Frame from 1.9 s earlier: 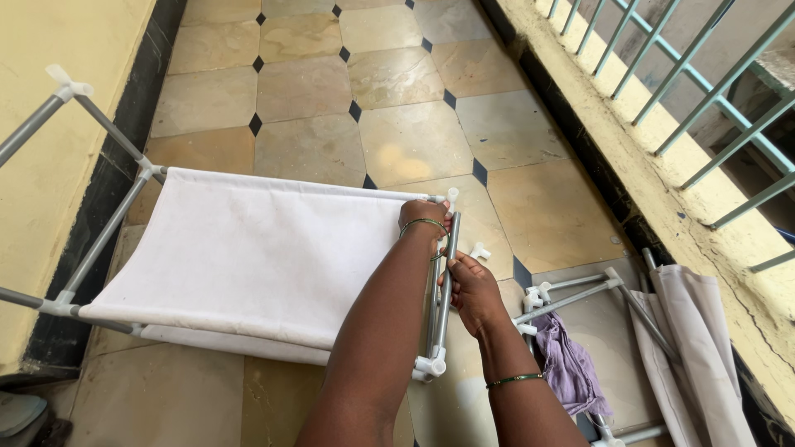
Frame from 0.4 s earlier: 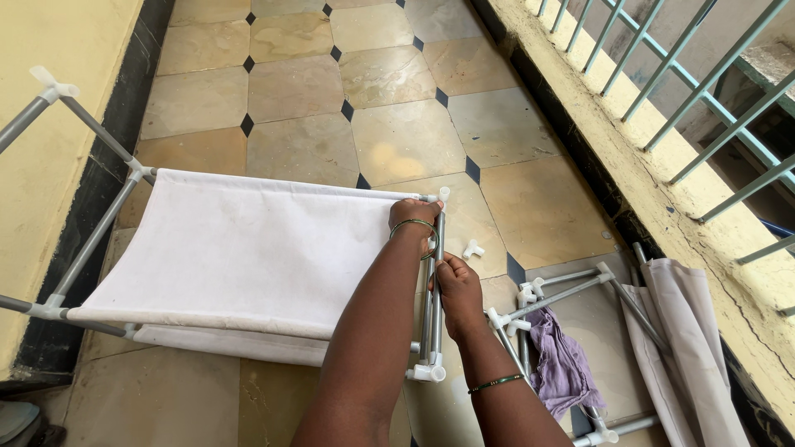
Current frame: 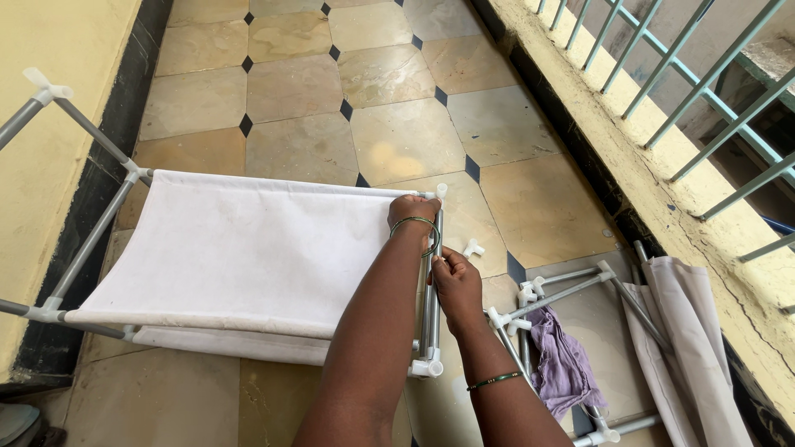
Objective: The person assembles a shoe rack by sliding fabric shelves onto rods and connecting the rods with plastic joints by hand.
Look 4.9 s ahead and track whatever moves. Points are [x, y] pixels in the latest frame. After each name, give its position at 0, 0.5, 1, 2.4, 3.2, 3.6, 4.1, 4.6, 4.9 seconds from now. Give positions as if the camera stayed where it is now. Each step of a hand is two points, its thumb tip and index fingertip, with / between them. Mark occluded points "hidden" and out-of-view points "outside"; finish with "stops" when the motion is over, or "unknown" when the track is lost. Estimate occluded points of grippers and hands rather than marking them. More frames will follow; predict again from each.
shoe rack with white fabric shelves: [246, 257] [246, 255] [244, 253] [277, 253] [259, 250] [259, 250] [266, 249] [275, 253] [275, 253]
left hand: [441, 201]/[431, 207] [442, 184]/[435, 169] [435, 194]/[440, 189] [421, 364]/[422, 337] [393, 339]/[407, 332] [396, 349]/[395, 330] [398, 346]/[394, 342] [394, 322]/[377, 286] [384, 195]/[385, 174]
right hand: [433, 258]/[429, 248] [434, 257]/[429, 249] [431, 261]/[432, 250] [453, 251]/[462, 239] [429, 339]/[442, 266] [429, 290]/[452, 265] [443, 274]/[442, 259] [492, 238]/[485, 228] [475, 220]/[465, 208]

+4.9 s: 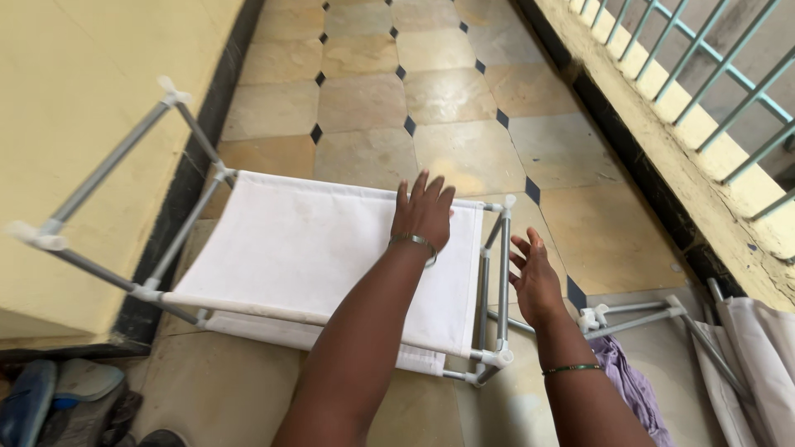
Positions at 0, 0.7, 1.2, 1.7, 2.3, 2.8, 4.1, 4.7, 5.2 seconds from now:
shoe rack with white fabric shelves: [342, 257] [332, 266] [335, 276] [335, 276] [363, 262] [360, 262] [367, 258] [361, 261] [331, 263]
left hand: [449, 211]/[451, 191] [435, 209]/[448, 208] [438, 221]/[447, 193] [203, 268]/[139, 265] [201, 342]/[191, 339] [208, 339]/[207, 330] [177, 354]/[220, 339] [180, 359]/[218, 349] [381, 295]/[331, 270]
right hand: [540, 242]/[527, 230] [539, 191]/[517, 182] [544, 217]/[543, 204] [470, 337]/[473, 291] [428, 325]/[423, 292] [316, 339]/[305, 333] [590, 289]/[550, 282] [561, 301]/[534, 306] [520, 293]/[516, 284]

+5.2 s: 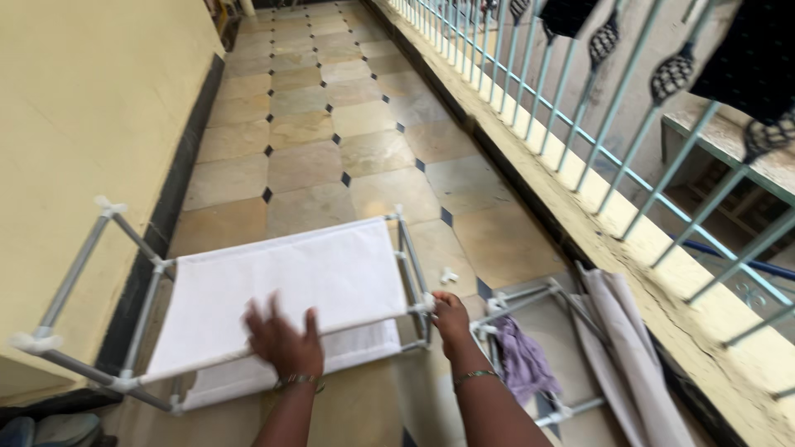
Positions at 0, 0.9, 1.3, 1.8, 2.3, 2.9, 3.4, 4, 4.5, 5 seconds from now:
shoe rack with white fabric shelves: [280, 298] [275, 301] [260, 307] [256, 309] [255, 311] [262, 302] stops
U-shaped grey rod frame with white joints: [519, 304] [526, 306] [510, 287] [450, 197] [395, 204] [396, 206] [388, 211] [396, 210] [413, 212] [399, 216]
left hand: [314, 310]/[272, 296] [427, 322]/[422, 301] [417, 331]/[412, 312] [403, 330]/[399, 304] [406, 325]/[406, 305] [407, 326]/[410, 308] [411, 322]/[411, 312] stops
right hand: [436, 301]/[433, 294] [489, 365]/[495, 362] [476, 337]/[480, 335] [450, 283]/[451, 276] [415, 292]/[415, 286] [418, 291]/[418, 280] [413, 293]/[414, 288] [412, 299]/[415, 293] stops

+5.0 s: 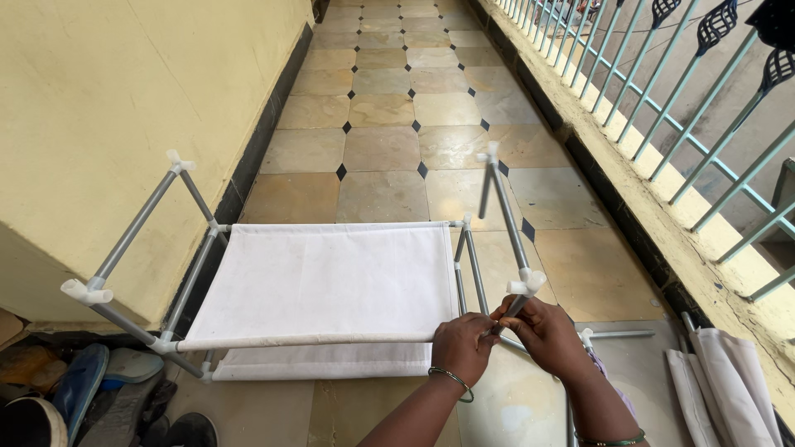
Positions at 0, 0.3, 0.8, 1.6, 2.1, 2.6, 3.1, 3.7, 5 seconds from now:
shoe rack with white fabric shelves: [329, 282] [334, 278] [328, 282] [326, 283] [324, 281] [320, 289] stops
U-shaped grey rod frame with white joints: [508, 220] [501, 215] [509, 221] [539, 223] [529, 237] [532, 247] [524, 242] [528, 239] [513, 252]
left hand: [496, 338]/[494, 329] [492, 344]/[489, 324] [498, 349]/[482, 339] [502, 341]/[491, 328] [493, 344]/[490, 326] [482, 248]/[468, 219] [484, 258]/[469, 224] stops
right hand: [502, 319]/[502, 312] [503, 319]/[502, 312] [494, 328]/[494, 319] [544, 246]/[561, 230] [497, 201]/[504, 192] [485, 191]/[486, 188] [476, 195]/[480, 186] [473, 194]/[483, 188] [478, 215]/[480, 206]

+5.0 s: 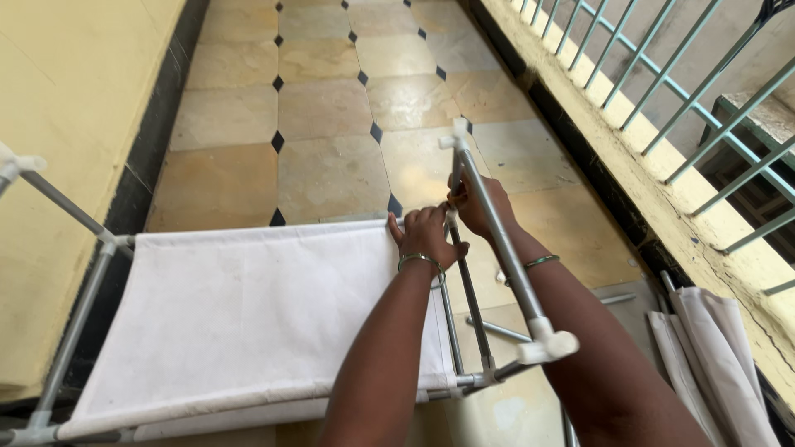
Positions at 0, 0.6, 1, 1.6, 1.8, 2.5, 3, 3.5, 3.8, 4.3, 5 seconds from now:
shoe rack with white fabric shelves: [267, 319] [265, 320] [272, 313] [272, 312] [266, 314] [270, 317] [269, 316] [276, 309] [306, 307] [303, 299] [324, 293]
U-shaped grey rod frame with white joints: [499, 236] [512, 234] [514, 227] [475, 228] [488, 225] [489, 227] [488, 225] [492, 220] [500, 219] [502, 197] [535, 191]
left hand: [467, 249]/[445, 207] [467, 253]/[447, 211] [464, 242]/[445, 213] [517, 366]/[510, 364] [513, 361]/[505, 363] [525, 356]/[530, 345] [522, 351]/[525, 345] [516, 358]/[505, 345] [133, 297]/[71, 258] outside [17, 352]/[11, 331]
right hand: [455, 195]/[456, 183] [449, 192]/[457, 186] [466, 208]/[473, 180] [471, 198]/[454, 198] [481, 197]/[463, 199] [482, 199]/[462, 200] [475, 196]/[460, 197] [468, 180]/[468, 173] [484, 236]/[497, 198] [516, 247]/[516, 217] [559, 247]/[558, 212]

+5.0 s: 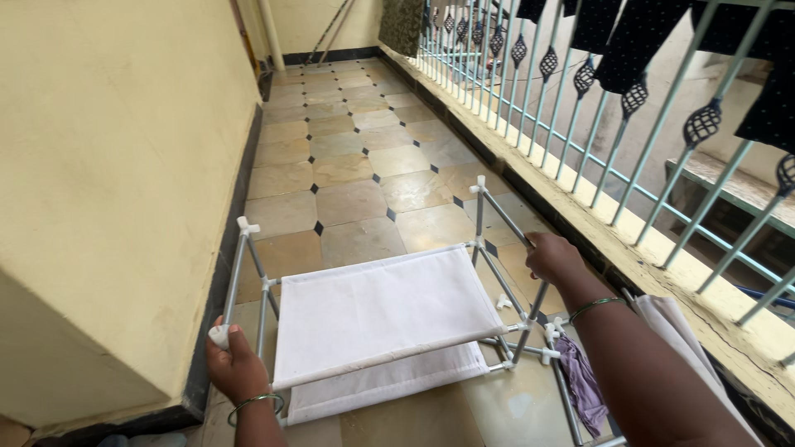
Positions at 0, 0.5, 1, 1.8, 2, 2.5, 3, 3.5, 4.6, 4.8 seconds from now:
shoe rack with white fabric shelves: [383, 310] [384, 310] [384, 308] [385, 324] [375, 326] [376, 325] [370, 326] stops
U-shaped grey rod frame with white joints: [513, 227] [517, 229] [512, 228] [530, 264] [533, 270] [540, 271] [534, 272] [550, 253] [513, 270] [517, 275]
left hand: [233, 327]/[223, 319] [244, 320]/[174, 334] [487, 329]/[487, 313] [487, 272]/[487, 265] [491, 258]/[491, 250] [497, 250]/[498, 249] [499, 241]/[498, 242] [499, 240]/[495, 238] [494, 245]/[495, 247] [494, 252]/[490, 250]
right hand: [530, 255]/[528, 237] [540, 236]/[538, 233] [552, 284]/[529, 297] [512, 303]/[501, 301] [511, 306]/[501, 302] [508, 308]/[501, 302] [504, 309]/[496, 303] [504, 310]/[496, 303] [523, 282]/[516, 275] [501, 265]/[502, 249]

